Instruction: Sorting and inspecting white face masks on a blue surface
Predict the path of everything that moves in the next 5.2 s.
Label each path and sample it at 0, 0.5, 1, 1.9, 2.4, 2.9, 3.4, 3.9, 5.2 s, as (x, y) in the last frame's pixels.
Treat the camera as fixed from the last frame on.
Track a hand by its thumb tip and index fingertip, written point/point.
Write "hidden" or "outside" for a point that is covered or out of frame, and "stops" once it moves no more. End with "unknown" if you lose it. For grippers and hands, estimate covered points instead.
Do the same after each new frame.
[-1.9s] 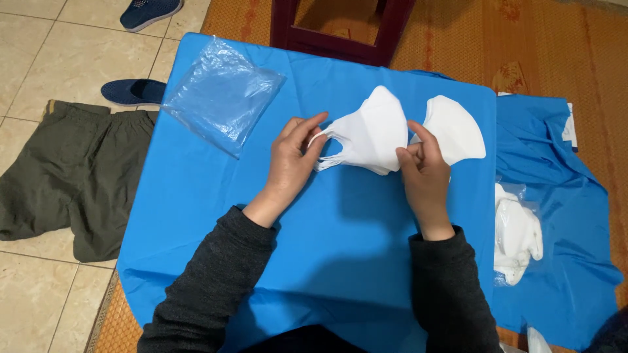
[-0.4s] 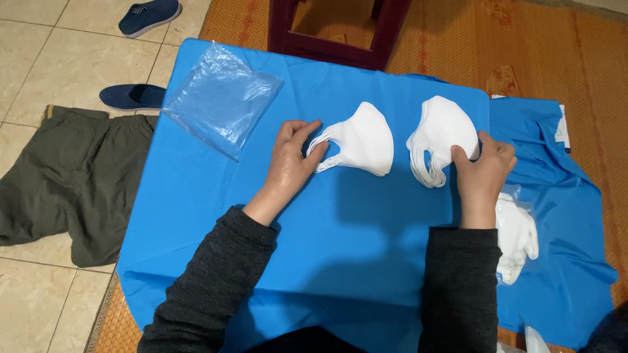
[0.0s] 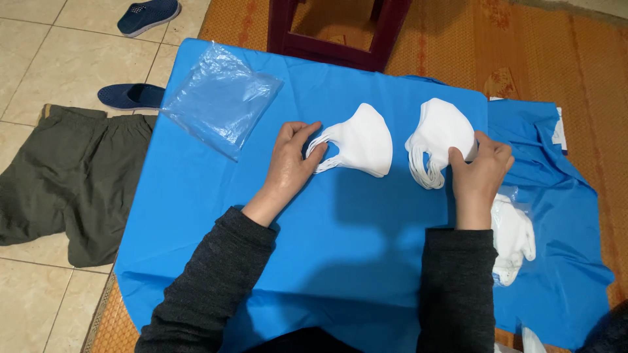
white face mask: (444, 132) (451, 128) (399, 140) (364, 138) (362, 139) (363, 140) (363, 140) (363, 140) hidden
white face mask: hidden hidden (447, 131) (447, 131) (447, 131) (447, 131) (447, 131) (446, 132) (385, 132)
left hand: (324, 145)/(318, 121) (323, 146)/(318, 122) (341, 162)/(328, 108) (318, 143)/(325, 130) (320, 150)/(322, 133) (323, 147)/(321, 130) (325, 145)/(320, 129) (324, 145)/(320, 129) (343, 159)/(335, 117)
right hand: (455, 151)/(479, 132) (480, 140)/(483, 139) (428, 151)/(435, 143) (391, 156)/(388, 139) (387, 154)/(384, 137) (444, 140)/(450, 125) (454, 150)/(479, 137) (453, 151)/(479, 136) (410, 155)/(416, 133)

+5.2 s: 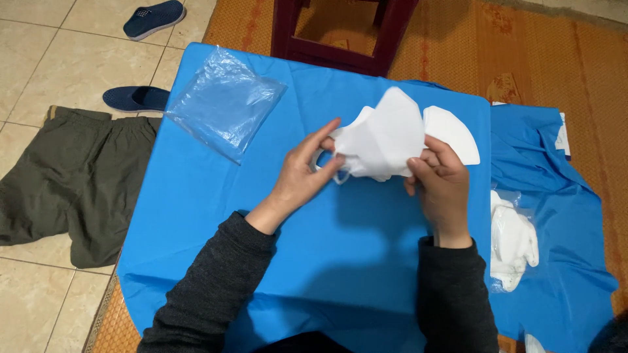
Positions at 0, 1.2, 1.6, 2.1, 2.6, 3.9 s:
white face mask: (387, 135) (365, 143) (366, 143) (366, 143) (366, 143) hidden
white face mask: (450, 133) (450, 133) (450, 133) (445, 137) (446, 137) (372, 141)
left hand: (344, 161)/(337, 120) (319, 148)/(325, 134) (328, 149)/(323, 130) (328, 148)/(321, 128) (327, 149)/(322, 128) (326, 148)/(326, 121)
right hand: (411, 158)/(418, 136) (390, 161)/(387, 143) (439, 146)/(440, 131) (451, 155)/(478, 141) (467, 150)/(479, 144) (402, 154)/(410, 134)

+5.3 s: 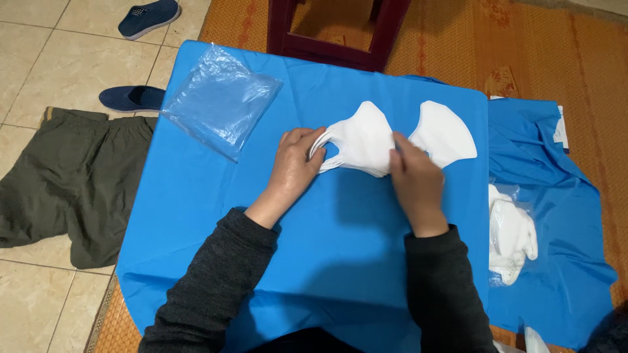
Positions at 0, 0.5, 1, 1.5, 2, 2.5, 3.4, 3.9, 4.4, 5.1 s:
white face mask: (444, 132) (444, 132) (443, 131) (400, 136) (372, 132) (365, 138) (364, 139) (364, 139) (364, 139) hidden
white face mask: hidden hidden hidden (447, 131) (447, 131) (447, 131) (447, 131) (440, 132) (442, 128) (376, 130)
left hand: (320, 149)/(324, 128) (322, 140)/(324, 123) (326, 143)/(318, 119) (344, 162)/(333, 111) (323, 142)/(324, 118) (322, 149)/(327, 127) (324, 145)/(320, 124) (325, 146)/(321, 126) (333, 147)/(325, 120) (325, 143)/(326, 116)
right hand: (394, 152)/(395, 134) (453, 151)/(489, 133) (474, 141)/(478, 136) (431, 150)/(437, 140) (401, 152)/(409, 127) (392, 156)/(384, 138) (451, 150)/(481, 126) (447, 152)/(475, 128) (477, 139)/(477, 136) (403, 147)/(415, 122)

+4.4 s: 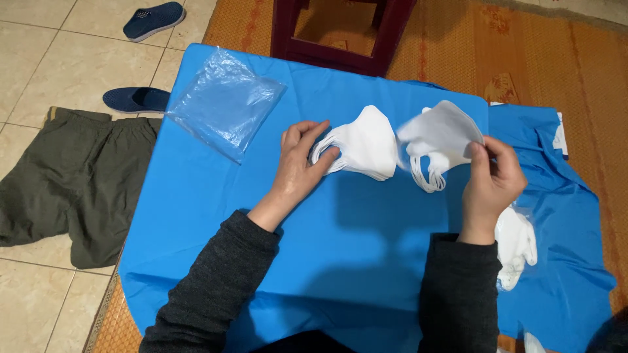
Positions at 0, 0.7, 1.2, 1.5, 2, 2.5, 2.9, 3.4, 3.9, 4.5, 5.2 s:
white face mask: (444, 132) (379, 134) (369, 138) (368, 140) (365, 139) (366, 141) (366, 141) (366, 141) (366, 141) hidden hidden
white face mask: hidden (445, 137) (445, 137) (445, 137) (445, 137) (445, 137) (445, 137) (441, 137) (443, 133) (386, 134) (372, 138)
left hand: (335, 150)/(328, 123) (328, 146)/(329, 119) (324, 146)/(329, 130) (325, 145)/(327, 131) (318, 150)/(325, 133) (327, 149)/(324, 127) (327, 148)/(324, 128) (328, 149)/(324, 127) (336, 153)/(328, 123) (333, 147)/(332, 119) (327, 143)/(328, 125)
right hand: (477, 144)/(478, 141) (405, 150)/(417, 126) (398, 152)/(399, 136) (395, 151)/(393, 134) (391, 155)/(387, 138) (447, 146)/(464, 125) (449, 154)/(483, 131) (448, 157)/(475, 134) (476, 145)/(478, 142) (409, 151)/(418, 131) (399, 147)/(401, 132)

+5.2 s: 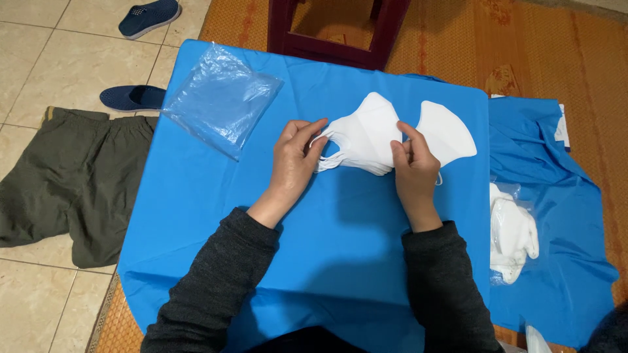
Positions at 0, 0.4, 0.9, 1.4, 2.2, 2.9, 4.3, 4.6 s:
white face mask: (446, 131) (446, 131) (446, 131) (446, 131) (446, 131) (440, 128) (371, 127) (364, 132)
right hand: (396, 142)/(399, 126) (389, 145)/(386, 130) (388, 147)/(384, 131) (412, 138)/(415, 124) (443, 149)/(476, 125) (444, 149)/(476, 125) (398, 145)/(405, 123) (393, 147)/(393, 130)

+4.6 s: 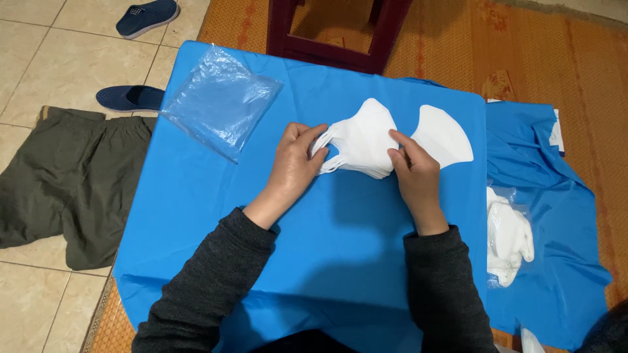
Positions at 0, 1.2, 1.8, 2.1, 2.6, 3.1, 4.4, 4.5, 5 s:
white face mask: (443, 135) (443, 135) (440, 133) (454, 124) (406, 142) (388, 131) (366, 138) stops
left hand: (323, 149)/(324, 125) (331, 146)/(322, 125) (331, 146)/(324, 125) (330, 146)/(323, 121) (341, 153)/(331, 109) (329, 143)/(327, 111) (330, 144)/(322, 121) stops
right hand: (392, 150)/(393, 134) (447, 152)/(480, 129) (451, 150)/(468, 135) (481, 140)/(483, 138) (437, 149)/(440, 144) (413, 148)/(427, 123) (449, 146)/(474, 123) (449, 150)/(482, 125) (443, 155)/(477, 129)

